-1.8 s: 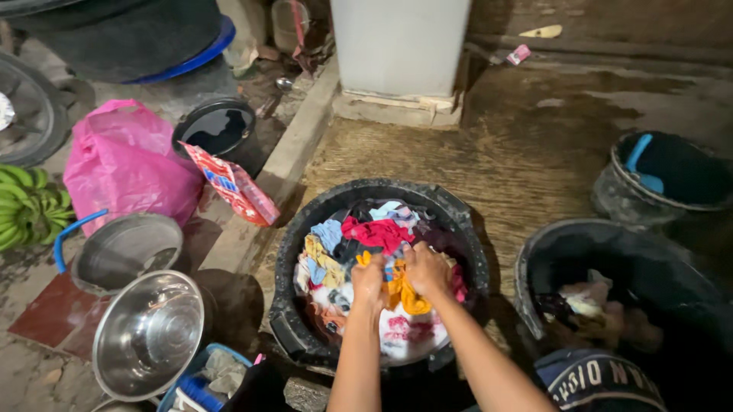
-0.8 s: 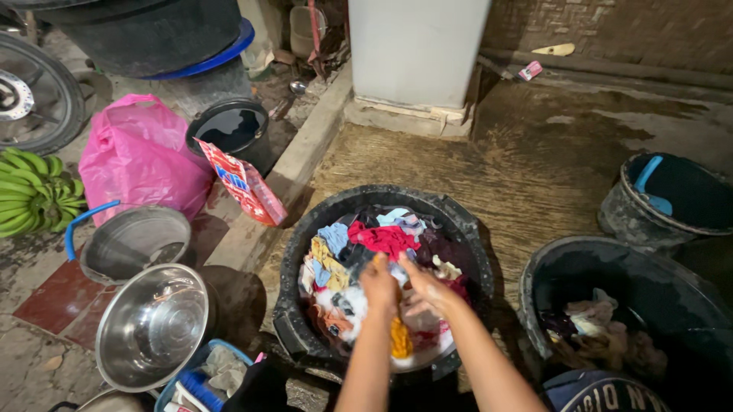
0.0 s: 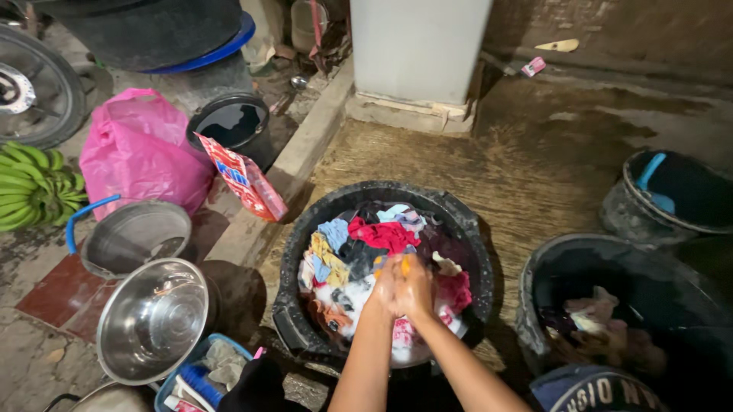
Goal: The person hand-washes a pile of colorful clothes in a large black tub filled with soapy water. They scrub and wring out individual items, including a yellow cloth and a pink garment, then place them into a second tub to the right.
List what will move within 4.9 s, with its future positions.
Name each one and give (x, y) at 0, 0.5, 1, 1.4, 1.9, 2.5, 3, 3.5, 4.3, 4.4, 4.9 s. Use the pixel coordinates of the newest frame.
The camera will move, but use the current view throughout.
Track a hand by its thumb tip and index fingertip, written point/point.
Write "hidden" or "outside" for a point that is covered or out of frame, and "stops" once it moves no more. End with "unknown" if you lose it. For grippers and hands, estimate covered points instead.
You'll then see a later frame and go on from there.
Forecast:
orange-yellow cloth: (399, 269) (397, 290) (392, 293) (400, 265) (405, 270) (415, 270) (399, 248) (402, 257) (604, 316) stops
left hand: (395, 259)/(411, 267) (400, 264)/(404, 275) (381, 256)/(386, 261) (389, 240)/(392, 233) (393, 268)/(403, 262) (422, 275)/(427, 268) (417, 278)/(408, 266) (409, 291)/(402, 279) (391, 274)/(387, 268) (380, 272)/(379, 268) (363, 275)/(362, 271)
right hand: (393, 263)/(399, 266) (398, 264)/(401, 262) (391, 267)/(393, 272) (396, 273)/(405, 226) (391, 252)/(402, 242) (424, 238)/(412, 231) (388, 245)/(395, 238) (398, 251)/(403, 243) (528, 240)/(517, 236) (479, 237)/(471, 235) (374, 252)/(380, 227)

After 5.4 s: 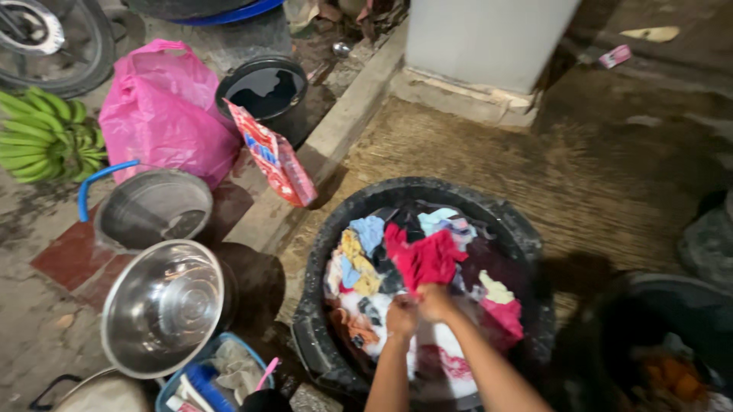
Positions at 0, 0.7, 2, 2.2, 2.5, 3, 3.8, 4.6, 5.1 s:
bright pink-red garment: (424, 259) (464, 364) outside outside (500, 393) (443, 317) (443, 331) (481, 327) (501, 345)
left hand: (414, 300)/(408, 295) (430, 289)/(430, 293) (524, 315)/(525, 296) (527, 334)/(507, 289) (435, 301)/(437, 293) (423, 348)/(435, 315) (428, 325)/(425, 320) (456, 280)/(487, 287) (461, 289)/(491, 304)
right hand: (420, 300)/(420, 299) (475, 282)/(468, 288) (528, 336)/(529, 280) (530, 319)/(518, 297) (516, 321)/(514, 304) (464, 343)/(448, 308) (447, 323)/(448, 317) (466, 294)/(466, 282) (473, 304)/(480, 309)

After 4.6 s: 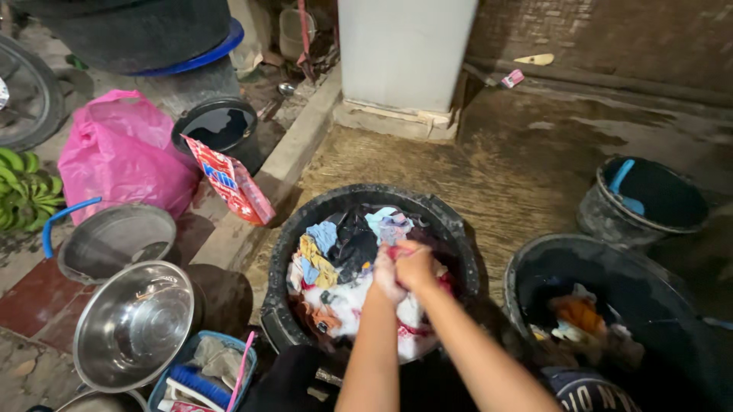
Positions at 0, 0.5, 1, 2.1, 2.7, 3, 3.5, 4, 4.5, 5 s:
bright pink-red garment: (401, 256) (411, 258) (399, 269) (391, 275) (380, 289) (403, 287) (410, 299) (381, 274) (421, 315) (413, 289)
left hand: (389, 242)/(413, 244) (394, 248)/(417, 256) (383, 247)/(405, 259) (383, 258)/(387, 261) (392, 262)/(404, 261) (407, 266)/(417, 271) (404, 266)/(408, 272) (381, 260)/(389, 266) (403, 257)/(426, 266) (398, 266)/(416, 279)
right hand: (397, 250)/(397, 242) (398, 248)/(404, 253) (392, 260)/(397, 257) (399, 258)/(411, 256) (377, 281)/(380, 278) (412, 255)/(414, 265) (409, 257)/(416, 270) (374, 288)/(382, 279) (414, 263)/(414, 265) (421, 256)/(421, 271)

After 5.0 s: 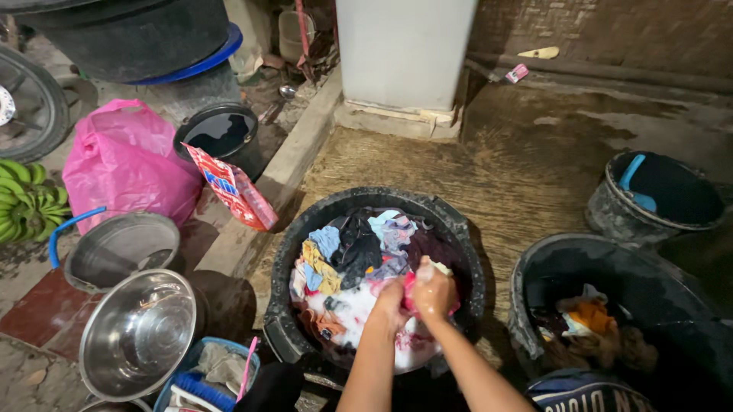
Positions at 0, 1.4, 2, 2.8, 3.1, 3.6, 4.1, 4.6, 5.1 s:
bright pink-red garment: (412, 293) (408, 283) (401, 289) (408, 299) (397, 282) (405, 285) (385, 281) (410, 291) (412, 291)
left hand: (397, 270)/(416, 283) (397, 260)/(395, 261) (382, 259)/(395, 271) (397, 260)/(406, 270) (381, 252)/(400, 267) (401, 258)/(399, 259) (369, 254)/(397, 262) (378, 256)/(398, 265) (394, 254)/(409, 259)
right hand: (419, 260)/(419, 275) (420, 252)/(430, 264) (377, 288)/(383, 285) (409, 263)/(411, 269) (386, 276)/(390, 259) (410, 252)/(423, 255) (380, 288)/(379, 280) (375, 288)/(381, 286) (398, 271)/(407, 254)

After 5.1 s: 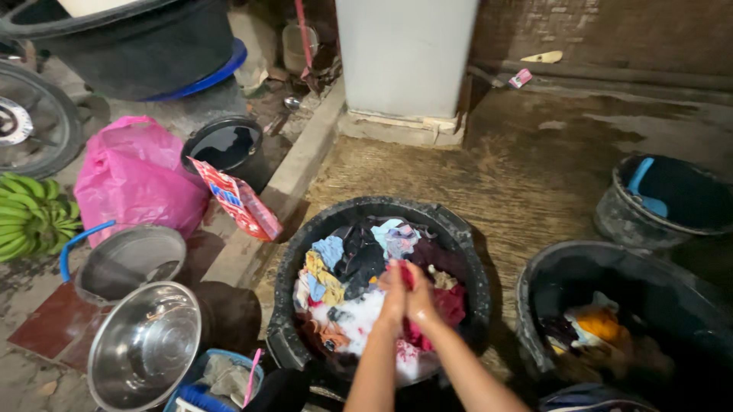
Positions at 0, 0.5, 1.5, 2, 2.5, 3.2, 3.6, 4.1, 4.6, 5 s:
bright pink-red garment: (411, 302) (403, 305) (400, 288) (400, 301) (376, 297) (407, 303) (396, 317) (389, 317) (377, 291) (393, 303)
left hand: (392, 264)/(407, 270) (391, 270)/(392, 271) (407, 270)/(413, 274) (396, 269)/(401, 277) (369, 273)/(374, 277) (384, 272)/(410, 275) (395, 280)/(406, 288) (384, 278)/(392, 284) (365, 265)/(383, 274) (382, 269)/(381, 273)
right hand: (397, 281)/(406, 264) (405, 262)/(418, 267) (395, 271)/(397, 280) (404, 273)/(402, 275) (361, 302)/(369, 299) (395, 276)/(395, 267) (395, 272)/(397, 280) (383, 278)/(390, 289) (371, 298)/(374, 280) (395, 270)/(406, 276)

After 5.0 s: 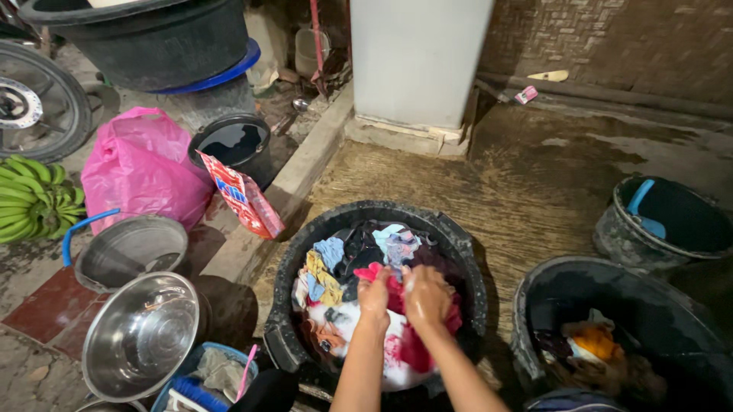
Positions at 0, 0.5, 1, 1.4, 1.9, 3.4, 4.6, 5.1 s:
bright pink-red garment: (400, 306) (399, 298) (405, 311) (411, 318) (380, 305) (410, 297) (419, 318) (382, 295)
left hand: (390, 271)/(389, 275) (388, 273)/(408, 283) (402, 280)/(412, 287) (410, 288)/(400, 298) (382, 279)/(394, 282) (380, 277)/(395, 286) (395, 281)/(429, 295) (398, 288)/(415, 290)
right hand: (404, 272)/(414, 279) (389, 296)/(389, 291) (401, 281)/(403, 290) (408, 281)/(410, 287) (367, 307)/(379, 289) (374, 306)/(377, 295) (414, 287)/(419, 290) (399, 285)/(404, 286)

